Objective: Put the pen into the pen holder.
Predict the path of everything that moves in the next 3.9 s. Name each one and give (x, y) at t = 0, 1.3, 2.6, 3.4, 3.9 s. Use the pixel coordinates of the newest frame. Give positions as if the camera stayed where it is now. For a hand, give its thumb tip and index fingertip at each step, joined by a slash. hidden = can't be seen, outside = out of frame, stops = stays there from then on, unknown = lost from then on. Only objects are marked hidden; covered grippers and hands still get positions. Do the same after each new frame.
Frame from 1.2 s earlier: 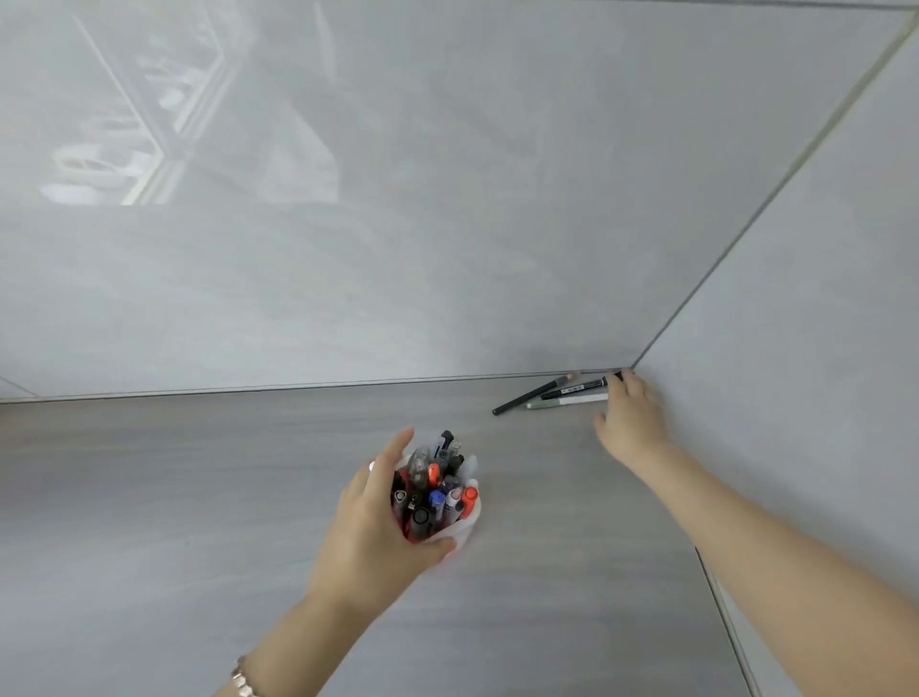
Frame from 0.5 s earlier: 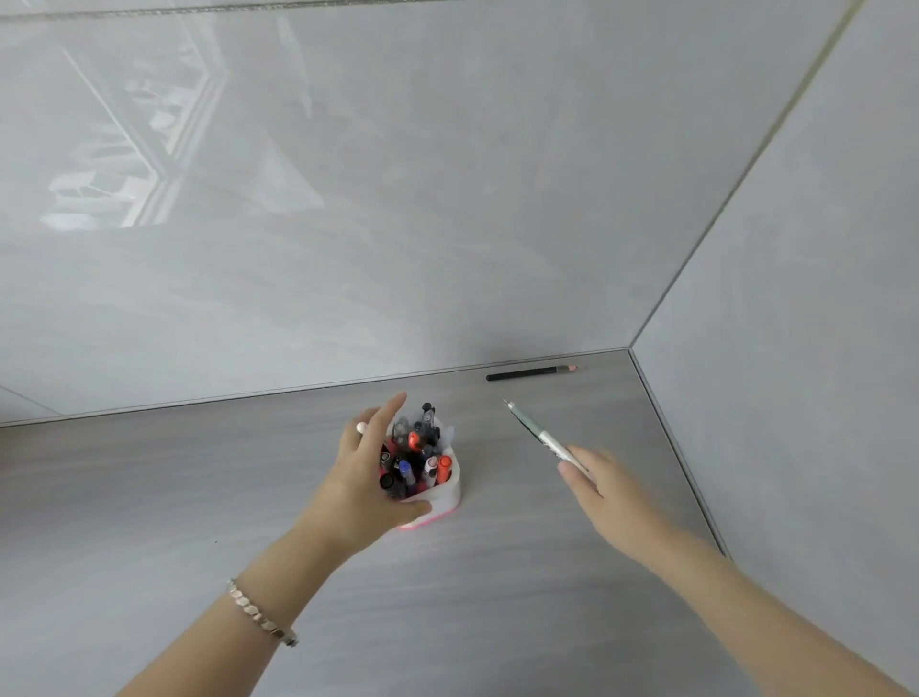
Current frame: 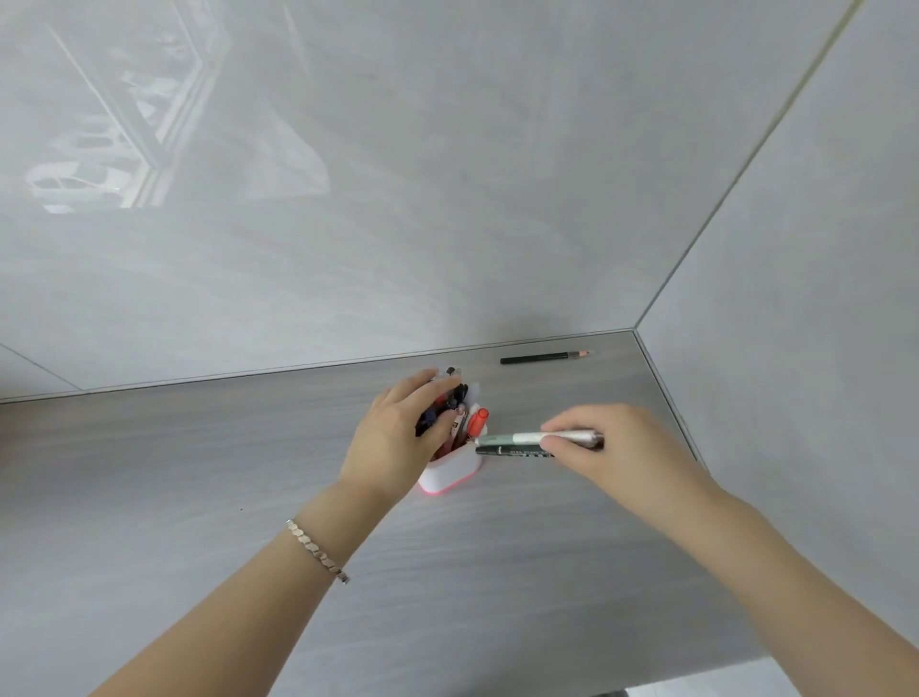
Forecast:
white and pink pen holder with pens: (449, 448) (451, 440) (451, 440) (407, 438) (84, 431)
left hand: (451, 412)/(459, 377) (446, 430)/(460, 394) (428, 407)/(422, 360) (424, 454)/(362, 364) (97, 447)/(70, 351)
right hand: (541, 437)/(534, 440) (518, 404)/(509, 381) (462, 416)/(459, 408) (496, 435)/(481, 435) (322, 459)/(312, 462)

